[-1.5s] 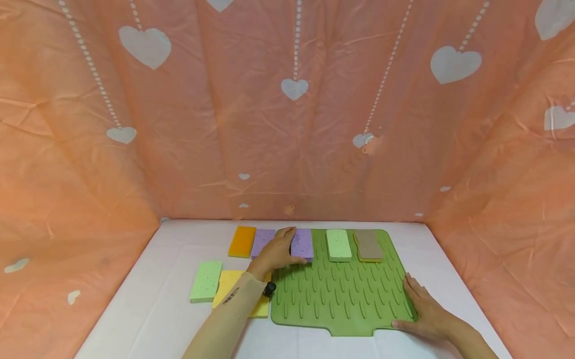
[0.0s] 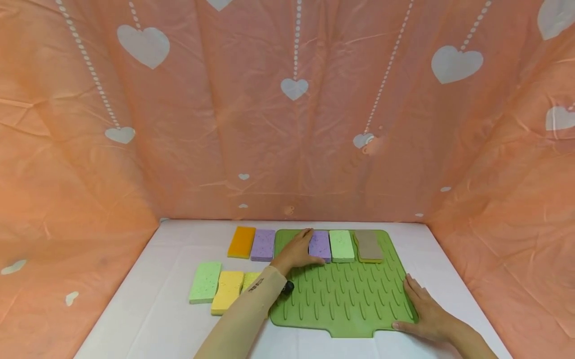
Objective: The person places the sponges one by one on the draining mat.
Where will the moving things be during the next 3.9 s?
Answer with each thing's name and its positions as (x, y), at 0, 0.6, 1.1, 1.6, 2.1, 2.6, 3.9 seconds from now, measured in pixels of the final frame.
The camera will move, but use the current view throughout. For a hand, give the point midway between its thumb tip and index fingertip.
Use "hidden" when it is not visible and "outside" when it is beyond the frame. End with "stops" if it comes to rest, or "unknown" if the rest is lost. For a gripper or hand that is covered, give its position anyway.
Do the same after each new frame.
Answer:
left hand: (316, 245) (313, 244) (313, 244) (309, 244) (289, 242) (267, 245) (212, 264)

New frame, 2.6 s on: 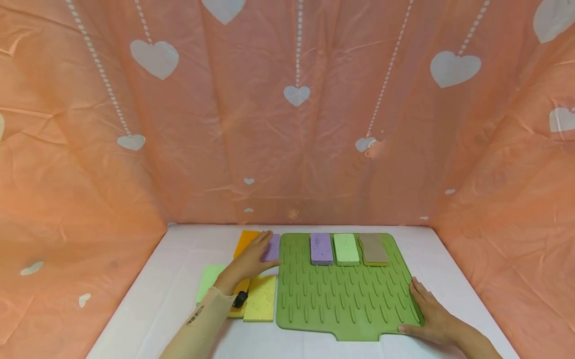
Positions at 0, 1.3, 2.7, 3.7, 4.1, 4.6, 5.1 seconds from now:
light green sponge: (208, 280) (208, 280) (208, 280) (212, 284) (213, 283) (213, 271) (217, 262)
left hand: (272, 248) (218, 267) (207, 285) (208, 286) (207, 285) (206, 272) (211, 265)

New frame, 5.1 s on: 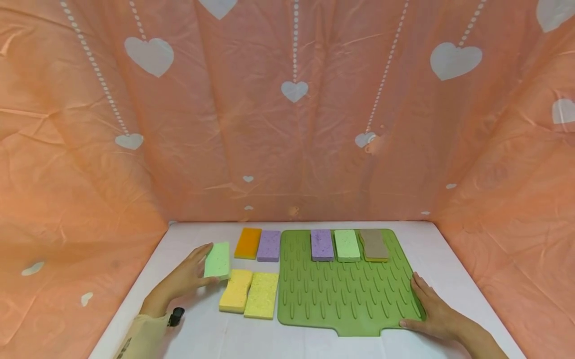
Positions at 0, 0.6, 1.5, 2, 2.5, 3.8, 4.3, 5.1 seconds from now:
light green sponge: (217, 260) (239, 251) (271, 245) (282, 243) (289, 241) (294, 243) stops
left hand: (212, 263) (234, 253) (266, 247) (277, 244) (285, 242) (291, 244) (291, 244) (285, 244)

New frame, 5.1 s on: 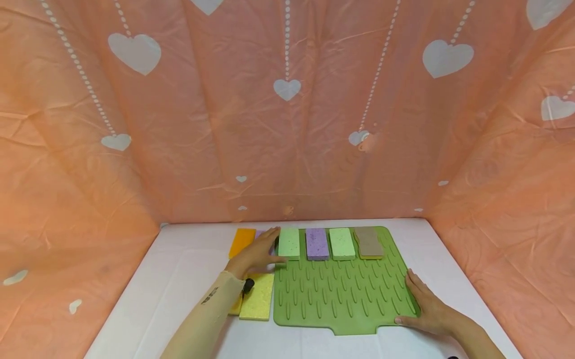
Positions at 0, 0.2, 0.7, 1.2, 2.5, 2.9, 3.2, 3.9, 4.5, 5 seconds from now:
thick wavy yellow sponge: (236, 306) (236, 306) (236, 306) (236, 306) (236, 306) (231, 297) (231, 296) (229, 295) (228, 282) (243, 278)
left hand: (280, 244) (276, 245) (259, 252) (244, 264) (225, 293) (226, 293) (226, 293) (225, 292) (223, 280) (236, 275)

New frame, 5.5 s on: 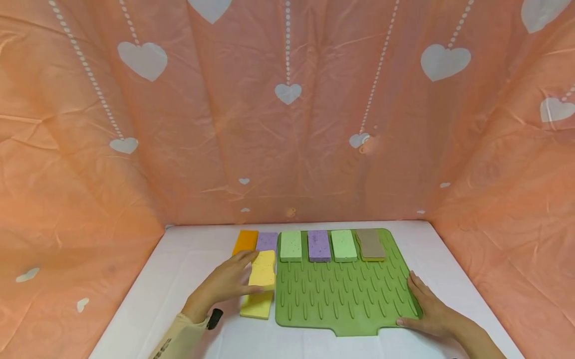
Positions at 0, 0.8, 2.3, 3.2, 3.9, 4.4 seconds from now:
thick wavy yellow sponge: (262, 270) (305, 269) (378, 286) (391, 286) stops
left hand: (257, 271) (300, 270) (373, 284) (385, 284) (380, 278) (356, 274)

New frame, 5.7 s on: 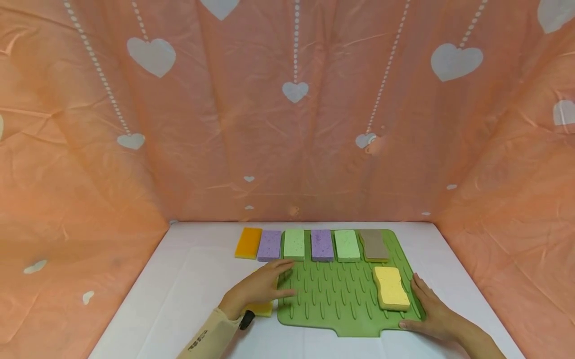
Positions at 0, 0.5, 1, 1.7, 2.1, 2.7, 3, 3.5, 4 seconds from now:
flat rectangular yellow sponge: (261, 307) (261, 307) (261, 307) (261, 307) (262, 293) (263, 291) (263, 288) (278, 279) (296, 275)
left hand: (291, 278) (267, 281) (256, 289) (254, 292) (255, 292) (255, 290) (255, 286) (269, 280) (286, 275)

